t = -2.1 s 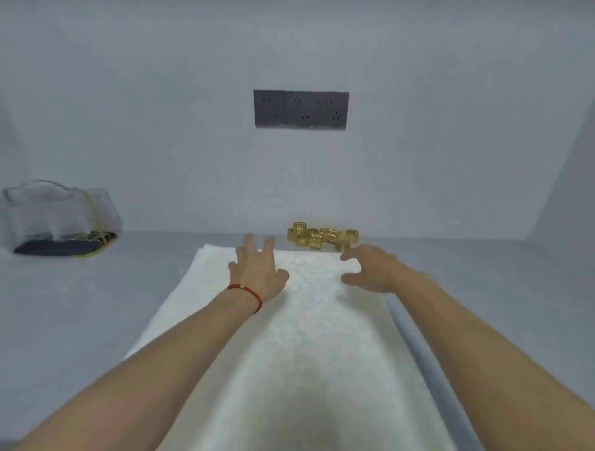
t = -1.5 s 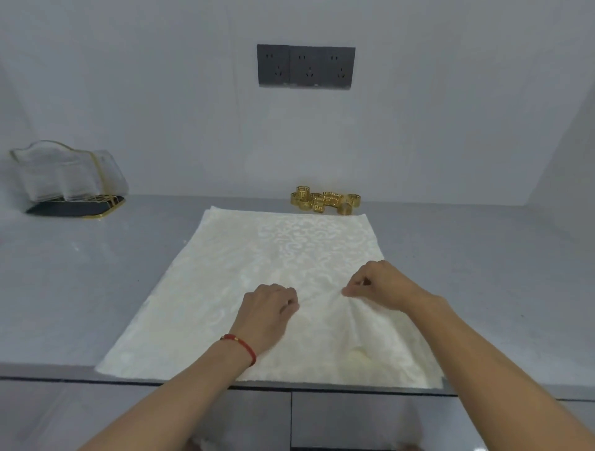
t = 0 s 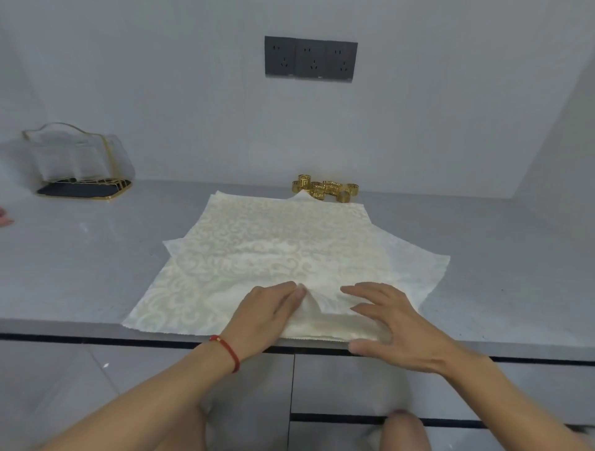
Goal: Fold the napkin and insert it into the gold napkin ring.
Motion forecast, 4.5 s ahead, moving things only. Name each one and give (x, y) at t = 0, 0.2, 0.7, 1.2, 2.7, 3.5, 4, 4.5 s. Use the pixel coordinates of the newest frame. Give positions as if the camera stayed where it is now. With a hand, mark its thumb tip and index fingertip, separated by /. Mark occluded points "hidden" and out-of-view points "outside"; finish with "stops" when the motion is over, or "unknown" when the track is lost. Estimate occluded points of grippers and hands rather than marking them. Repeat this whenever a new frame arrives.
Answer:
cream patterned cloth napkin: (311, 270) (310, 272) (302, 267) (296, 265) (298, 257) (297, 259) (297, 268) (297, 267)
left hand: (302, 288)/(284, 313) (294, 280)/(271, 302) (281, 209)/(278, 219) (282, 206)/(280, 204) (303, 214)/(297, 199) (296, 203)/(294, 205) (289, 203)/(296, 206) (291, 208)/(294, 205)
right hand: (350, 342)/(343, 319) (347, 299)/(377, 317) (328, 223)/(336, 227) (307, 223)/(302, 216) (306, 200)/(304, 200) (311, 205)/(305, 207) (312, 215)/(306, 212) (304, 209)/(302, 207)

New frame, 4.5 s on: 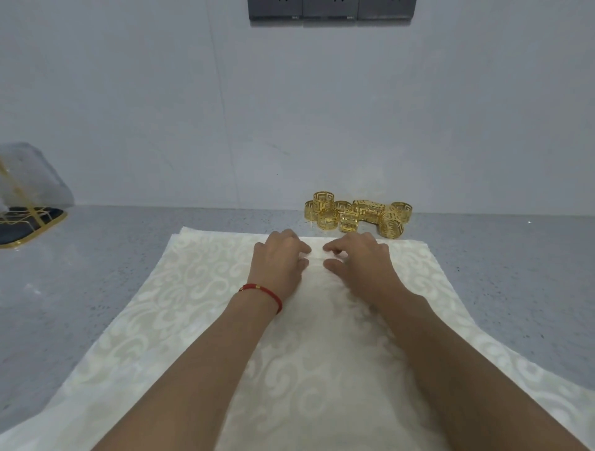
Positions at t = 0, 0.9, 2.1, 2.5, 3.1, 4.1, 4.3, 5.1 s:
cream patterned cloth napkin: (318, 363) (320, 367) (324, 370) (324, 365) (327, 360) (334, 370) (330, 378) (326, 371)
left hand: (305, 256)/(310, 249) (299, 267)/(303, 262) (277, 276)/(298, 281) (282, 280)/(297, 278) (275, 287)/(292, 288) (265, 306)/(280, 305) (264, 310)/(284, 314) (249, 327)/(280, 325)
right hand: (327, 257)/(323, 252) (335, 273)/(335, 270) (369, 279)/(350, 281) (365, 284)/(355, 275) (373, 295)/(358, 287) (388, 307)/(374, 309) (387, 311)/(375, 316) (398, 335)/(384, 334)

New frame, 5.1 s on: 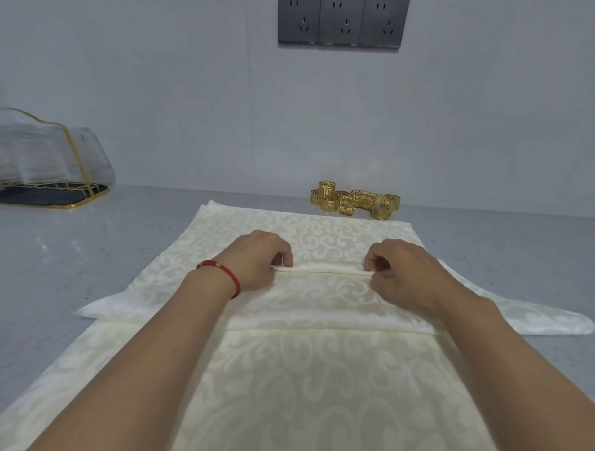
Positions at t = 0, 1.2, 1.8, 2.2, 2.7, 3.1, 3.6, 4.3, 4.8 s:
cream patterned cloth napkin: (324, 298) (323, 295) (324, 287) (327, 278) (328, 285) (329, 291) (316, 291) (304, 291) (316, 303)
left hand: (266, 262)/(289, 263) (276, 266)/(279, 264) (275, 264)/(286, 261) (276, 257)/(287, 258) (285, 268)/(291, 269) (280, 287)/(290, 282) (293, 286)/(294, 281) (296, 289)/(281, 276) (292, 303)/(300, 294)
right hand: (379, 273)/(369, 271) (367, 271)/(360, 270) (368, 275)/(377, 290) (370, 274)/(370, 270) (365, 281)/(364, 279) (364, 293)/(371, 291) (322, 258)/(329, 250) (301, 287)/(315, 252) (302, 285)/(309, 252)

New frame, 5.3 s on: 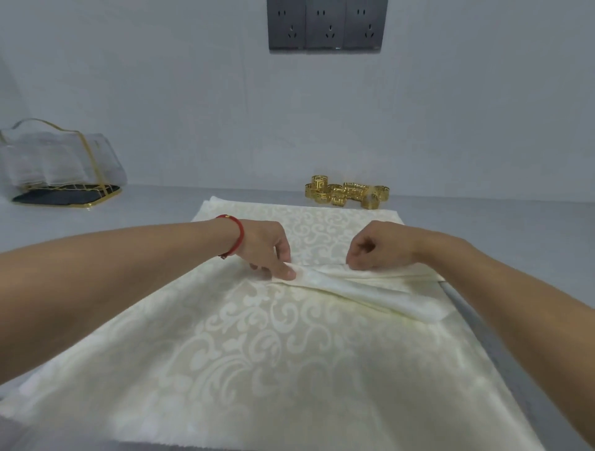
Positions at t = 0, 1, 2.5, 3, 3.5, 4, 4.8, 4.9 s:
cream patterned cloth napkin: (330, 281) (340, 281) (323, 274) (320, 272) (321, 270) (329, 270) (318, 245) (318, 244)
left hand: (297, 276)/(285, 274) (304, 278)/(283, 271) (312, 272)/(300, 268) (315, 267)/(314, 265) (312, 271)/(310, 265) (321, 276)/(322, 252) (301, 238)/(297, 232) (298, 239)/(295, 234)
right hand: (351, 264)/(353, 268) (364, 258)/(347, 268) (327, 249)/(332, 248) (326, 269)/(324, 264) (329, 268)/(326, 263) (327, 265)/(324, 258) (359, 206)/(361, 202) (360, 205)/(363, 203)

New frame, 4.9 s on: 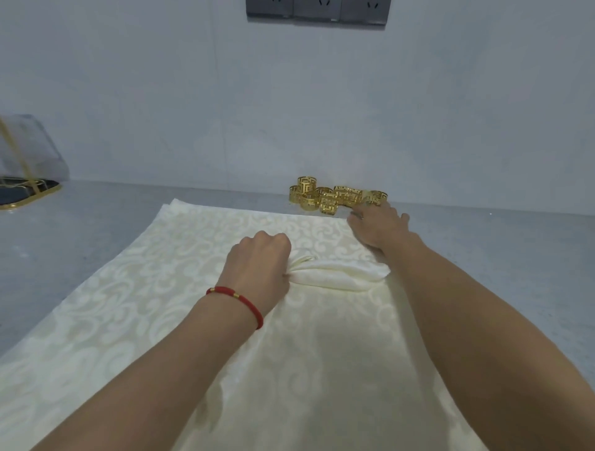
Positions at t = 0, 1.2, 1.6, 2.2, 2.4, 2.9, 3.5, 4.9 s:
cream patterned cloth napkin: (304, 272) (309, 256) (312, 268) (338, 268) (338, 264) (355, 266) (360, 269) (345, 288)
gold napkin ring: (368, 206) (397, 269) (380, 287) (370, 261) (369, 262) (387, 268) (389, 275) (373, 287)
left hand: (279, 263)/(274, 260) (271, 255)/(267, 256) (283, 264)/(278, 263) (313, 279)/(310, 277) (308, 278)/(307, 275) (320, 267)/(322, 281) (316, 269)/(327, 283) (375, 297)/(368, 273)
right hand: (353, 215)/(356, 211) (391, 287)/(386, 256) (372, 314)/(381, 274) (363, 269)/(397, 252) (367, 261)/(376, 266) (388, 263)/(385, 268) (382, 276)/(378, 276) (376, 282)/(373, 291)

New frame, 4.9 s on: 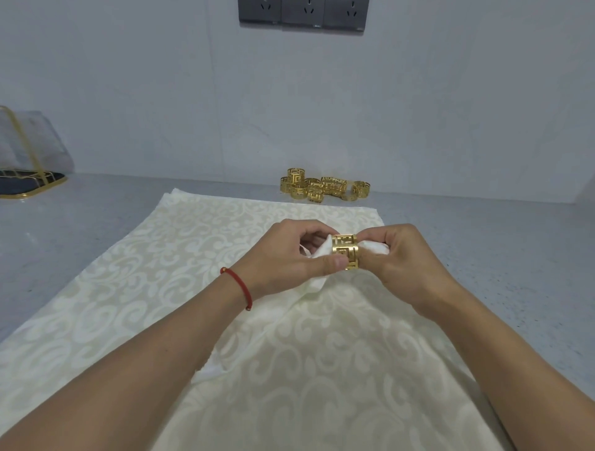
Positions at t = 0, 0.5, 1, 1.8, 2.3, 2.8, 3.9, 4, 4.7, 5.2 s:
cream patterned cloth napkin: (324, 255) (310, 253) (319, 247) (315, 242) (318, 251) (373, 227) (542, 241) (538, 232) (509, 197) (558, 186)
gold napkin ring: (345, 251) (322, 249) (334, 241) (330, 238) (328, 242) (387, 218) (557, 240) (552, 232) (518, 196) (565, 183)
left hand: (346, 260)/(343, 242) (322, 266)/(323, 234) (315, 256)/(319, 231) (312, 243)/(314, 222) (327, 243)/(330, 240) (377, 215)/(371, 222) (522, 231)/(516, 226) (521, 220)/(514, 217) (484, 188)/(479, 187) (478, 216)/(493, 206)
right hand: (350, 250)/(346, 257) (364, 244)/(359, 231) (358, 229)/(363, 231) (369, 230)/(375, 255) (352, 231)/(352, 247) (415, 192)/(397, 216) outside outside (594, 262)/(593, 253) (579, 270)/(580, 264)

